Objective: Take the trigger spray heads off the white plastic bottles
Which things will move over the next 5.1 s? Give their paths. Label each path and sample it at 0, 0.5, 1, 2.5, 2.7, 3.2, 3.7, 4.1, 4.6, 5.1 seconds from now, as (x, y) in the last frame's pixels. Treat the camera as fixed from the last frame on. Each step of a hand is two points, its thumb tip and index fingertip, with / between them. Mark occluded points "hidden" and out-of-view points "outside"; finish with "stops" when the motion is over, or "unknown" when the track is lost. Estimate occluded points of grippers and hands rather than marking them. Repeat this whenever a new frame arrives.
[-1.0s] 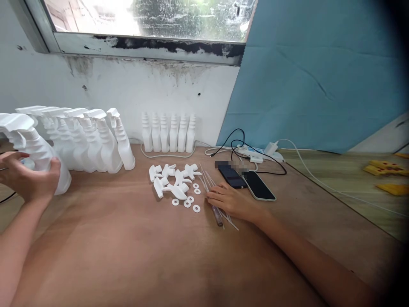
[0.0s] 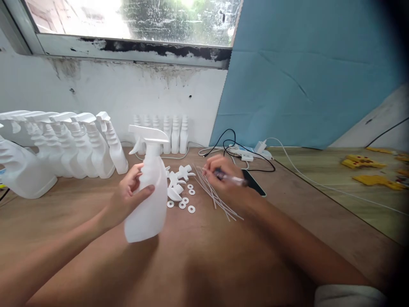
clear-handled screwdriver: (227, 177) (217, 145) (204, 151) hidden hidden hidden (364, 111) (249, 128) (188, 170) (208, 184)
white plastic bottle: (148, 200) (176, 197) (178, 219) (136, 123) (132, 129) (128, 135) (125, 137) stops
white trigger spray head: (148, 137) (166, 138) (183, 148) hidden hidden hidden (399, 75) (218, 127) (179, 174) (156, 170)
thin plastic dip tube: hidden hidden hidden hidden hidden hidden (290, 123) (249, 216) (219, 231) (275, 215)
left hand: (153, 185)/(150, 169) (189, 183)/(184, 159) (193, 199)/(192, 174) (141, 108)/(133, 97) (137, 116)/(131, 105) (129, 124)/(122, 117) (129, 119)/(115, 110) (189, 144)/(186, 117) (168, 173)/(181, 169) (153, 173)/(161, 170)
right hand: (208, 172)/(210, 175) (191, 158)/(193, 152) (191, 165)/(180, 160) unknown

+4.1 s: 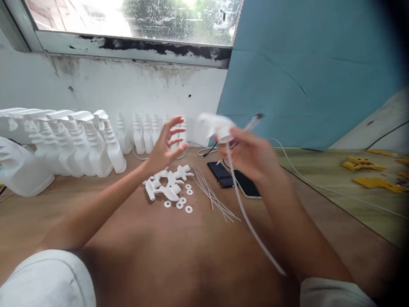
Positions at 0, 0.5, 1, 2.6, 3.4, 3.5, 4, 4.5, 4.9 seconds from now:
clear-handled screwdriver: (248, 128) (186, 170) (206, 184) (210, 234) (214, 230) (215, 226) (216, 237) (216, 235) (213, 233)
white trigger spray head: (216, 126) (176, 173) (155, 169) (176, 217) (177, 222) stops
thin plastic dip tube: (246, 217) (215, 233) (269, 218) (221, 198) stops
left hand: (188, 143)/(184, 116) (166, 173)/(179, 169) (150, 172)/(159, 169) (175, 222)/(183, 212) (176, 225)/(185, 216) stops
right hand: (229, 129)/(225, 133) (176, 176)/(180, 192) (192, 196)/(220, 202) (188, 220)/(200, 226) (184, 216)/(202, 224) (187, 212)/(202, 225) (189, 222)/(204, 228) (190, 222)/(204, 230) (191, 218)/(205, 231)

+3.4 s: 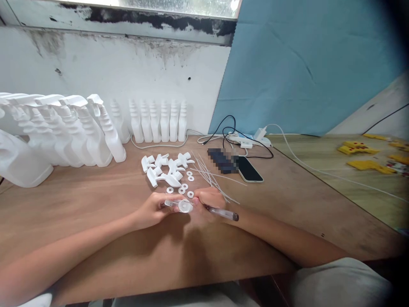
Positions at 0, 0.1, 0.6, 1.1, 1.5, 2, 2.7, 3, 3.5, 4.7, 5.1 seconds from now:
clear-handled screwdriver: (217, 211) (217, 207) (218, 217) (219, 216) (217, 214) (219, 215) (212, 188) (206, 187) (211, 183) (214, 210) (205, 190)
white ring gasket: hidden hidden hidden hidden hidden hidden (184, 204) (182, 198) (182, 197) (184, 194) (186, 188)
right hand: (188, 200)/(205, 206) (191, 196)/(205, 207) (192, 205)/(206, 210) (194, 205)/(207, 212) (195, 201)/(208, 212) (196, 201)/(209, 211) (195, 183)/(201, 194) (191, 185)/(197, 191) (196, 174)/(198, 183) (193, 198)/(193, 202) (188, 185)/(190, 191)

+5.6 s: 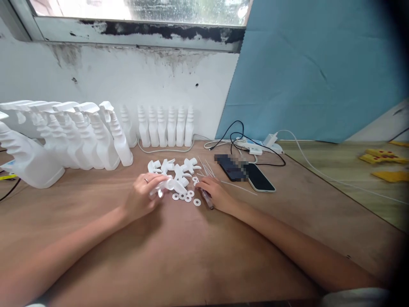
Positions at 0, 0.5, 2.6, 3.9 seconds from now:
clear-handled screwdriver: (206, 197) (210, 188) stops
white trigger spray head: (167, 186) (145, 176) (144, 184) (144, 184)
white plastic bottle: (35, 162) (35, 162) outside (193, 169)
white trigger spray head: (3, 119) (3, 119) outside (234, 86)
left hand: (163, 190)/(169, 179) (141, 180)/(146, 172) (24, 158)/outside (183, 173)/(192, 154)
right hand: (203, 189)/(196, 189) (212, 180)/(202, 178) (214, 170)/(206, 166) (226, 111)/(210, 116)

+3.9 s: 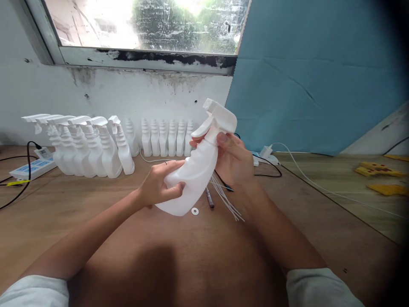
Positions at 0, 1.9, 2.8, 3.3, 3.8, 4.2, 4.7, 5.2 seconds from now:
clear-handled screwdriver: (209, 197) (209, 197) (209, 197) (209, 197) (220, 195) (211, 222) (210, 237) (211, 224)
white plastic bottle: (190, 179) (201, 142) stops
white trigger spray head: (216, 119) (365, 66) (179, 214) (174, 216) (171, 214) (171, 215) (176, 215) (176, 216)
thin plastic dip tube: hidden (286, 165) (233, 252) (224, 210) (215, 200) stops
left hand: (181, 183)/(190, 166) (206, 142)/(198, 137) (183, 210)/(185, 213) (176, 202)/(182, 210) (176, 197)/(177, 212) (176, 196)/(175, 213) (179, 197)/(178, 215) (179, 198)/(178, 215)
right hand: (215, 133)/(204, 135) (359, 79)/(320, 92) (192, 201)/(200, 215) (214, 185)/(206, 178) (210, 195)/(210, 194) (197, 220)/(195, 222) (196, 223)/(205, 235) (197, 215)/(202, 229)

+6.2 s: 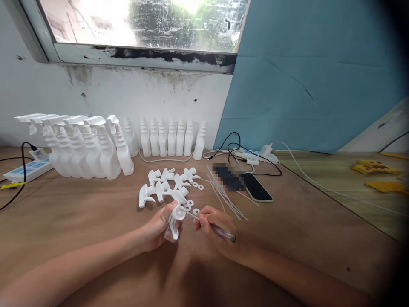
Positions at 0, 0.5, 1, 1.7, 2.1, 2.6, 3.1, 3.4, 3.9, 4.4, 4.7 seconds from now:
clear-handled screwdriver: (215, 228) (216, 233) (217, 212) (205, 208) (214, 212) (204, 206) (200, 204) stops
white trigger spray head: (177, 218) (175, 221) (177, 222) (178, 224) (170, 199) (142, 175) (142, 176) (142, 177) (137, 183) stops
white ring gasket: (180, 212) (178, 215) (180, 217) (183, 219) (195, 214) (203, 228) stops
left hand: (179, 199)/(178, 217) (180, 201)/(177, 220) (182, 203)/(180, 219) (183, 204)/(181, 219) (179, 202)/(175, 200) (148, 169)/(146, 173) (148, 171)/(146, 175) (147, 170)/(146, 170) (137, 163)/(133, 159) (134, 162)/(128, 150) (134, 163)/(129, 151)
right hand: (202, 219)/(201, 232) (204, 223)/(204, 234) (204, 206)/(213, 216) (201, 201)/(208, 208) (201, 207)/(208, 217) (208, 207)/(195, 202) stops

